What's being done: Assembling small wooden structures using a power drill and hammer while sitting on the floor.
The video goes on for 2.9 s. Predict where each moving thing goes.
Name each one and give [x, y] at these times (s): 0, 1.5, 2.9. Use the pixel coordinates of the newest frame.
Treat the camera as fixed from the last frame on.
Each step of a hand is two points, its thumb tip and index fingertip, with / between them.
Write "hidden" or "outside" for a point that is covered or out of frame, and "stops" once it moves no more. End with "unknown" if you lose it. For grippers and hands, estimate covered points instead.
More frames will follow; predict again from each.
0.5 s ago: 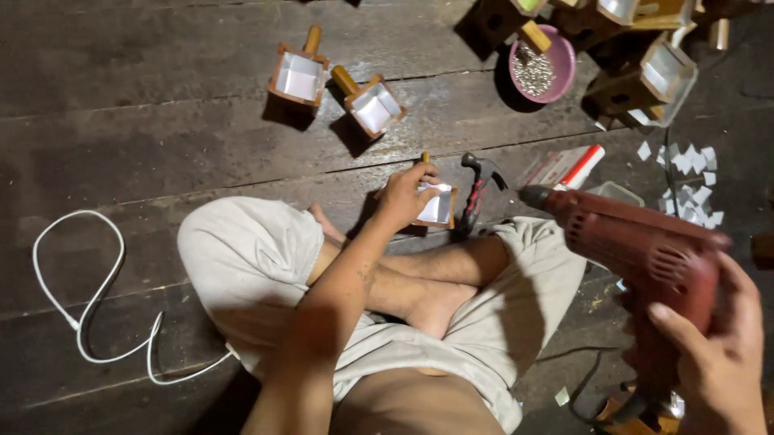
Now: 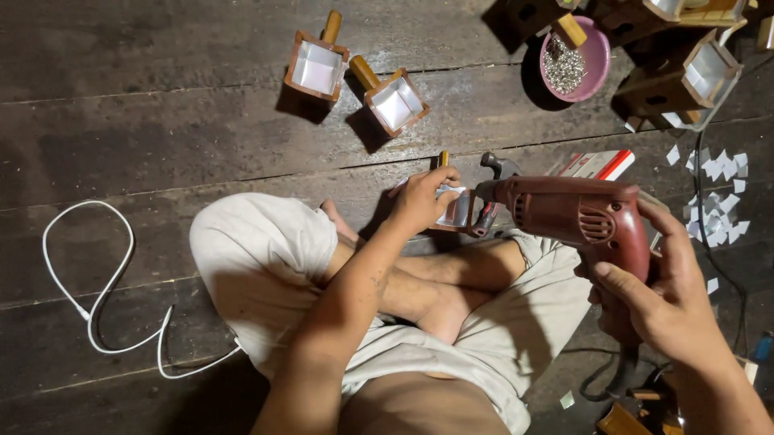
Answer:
red power drill: [580, 224] [564, 220] [589, 219]
right hand: [603, 274]/[635, 202] [591, 276]/[615, 191] [615, 279]/[655, 195]

